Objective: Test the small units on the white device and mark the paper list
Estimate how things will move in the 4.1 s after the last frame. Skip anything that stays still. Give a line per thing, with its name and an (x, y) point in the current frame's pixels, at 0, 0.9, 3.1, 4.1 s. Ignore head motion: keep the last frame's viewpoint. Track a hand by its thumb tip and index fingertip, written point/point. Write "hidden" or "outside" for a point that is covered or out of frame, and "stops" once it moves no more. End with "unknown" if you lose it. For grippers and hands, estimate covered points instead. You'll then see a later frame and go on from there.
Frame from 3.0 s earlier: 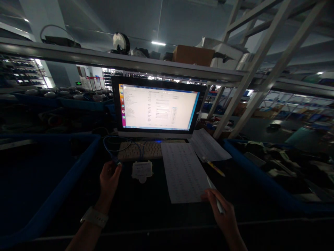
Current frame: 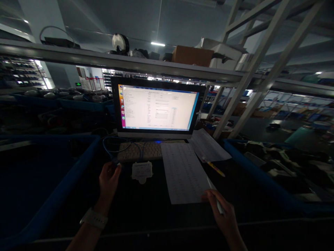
white pen: (215, 195) (215, 196) (219, 212) (183, 158)
paper list: (184, 172) (184, 172) (182, 202) (178, 193)
right hand: (208, 195)/(205, 194) (208, 195)/(205, 194) (215, 203)/(201, 193) (173, 160)/(173, 163)

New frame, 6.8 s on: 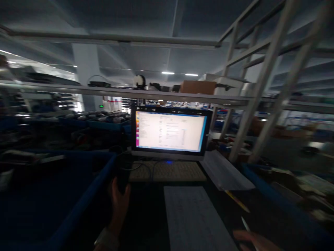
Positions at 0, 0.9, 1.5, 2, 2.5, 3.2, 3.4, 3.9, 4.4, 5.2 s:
white pen: (248, 231) hidden hidden (232, 245) (231, 250) (239, 227) (228, 193) (213, 189) (218, 185) (209, 176)
small unit with white label: hidden hidden (90, 159) (116, 183) (151, 214) (150, 196) stops
left hand: (126, 184)/(117, 177) (100, 165)/(89, 165) (91, 154)/(87, 151) (143, 209)/(148, 204) (147, 226)/(149, 209) (148, 208)/(148, 197) (148, 209)/(148, 198) (145, 206)/(148, 197) (145, 205)/(148, 197) (146, 204)/(149, 195)

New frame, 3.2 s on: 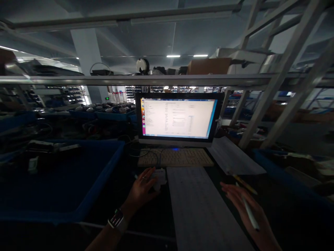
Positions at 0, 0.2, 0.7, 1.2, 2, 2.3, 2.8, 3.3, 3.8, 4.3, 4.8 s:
white pen: (247, 207) (238, 177) (221, 173) (227, 170) (218, 161) (217, 163) (232, 160) (227, 167) (223, 162) (226, 163) (223, 158)
right hand: (227, 192)/(224, 186) (219, 164)/(214, 164) (220, 165)/(212, 165) (225, 162)/(225, 168) (246, 164)/(227, 158) (244, 164)/(226, 157) (242, 164)/(229, 161) (232, 168)/(230, 166) (245, 165)/(226, 161) (247, 166)/(224, 159) (245, 166)/(223, 159)

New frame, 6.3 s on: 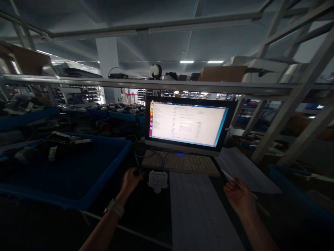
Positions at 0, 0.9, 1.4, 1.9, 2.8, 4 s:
white pen: (237, 183) (239, 184) (270, 194) (278, 203) (289, 217) (289, 218)
blue USB cable: (137, 159) (157, 144) (158, 143) (158, 144) (158, 149) (159, 149)
left hand: (144, 171)/(140, 174) (153, 174)/(154, 164) (152, 174)/(153, 164) (152, 175)/(153, 166) (152, 178)/(153, 172) (151, 178)/(153, 172)
right hand: (237, 179)/(235, 178) (238, 179)/(234, 176) (269, 186)/(259, 182) unknown

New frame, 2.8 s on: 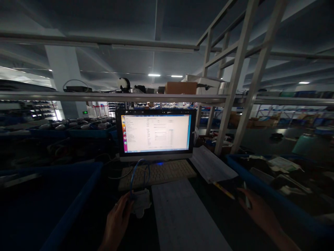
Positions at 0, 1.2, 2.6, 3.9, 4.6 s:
white pen: (246, 196) (246, 196) (215, 183) (212, 174) (207, 173)
blue USB cable: (136, 166) (136, 166) (102, 177) stops
left hand: (131, 204)/(132, 194) (131, 203)/(132, 195) (117, 196)/(111, 193) stops
right hand: (238, 197)/(235, 190) (238, 198)/(235, 190) (213, 175)/(211, 177) (229, 177)/(211, 173) (226, 177)/(210, 172)

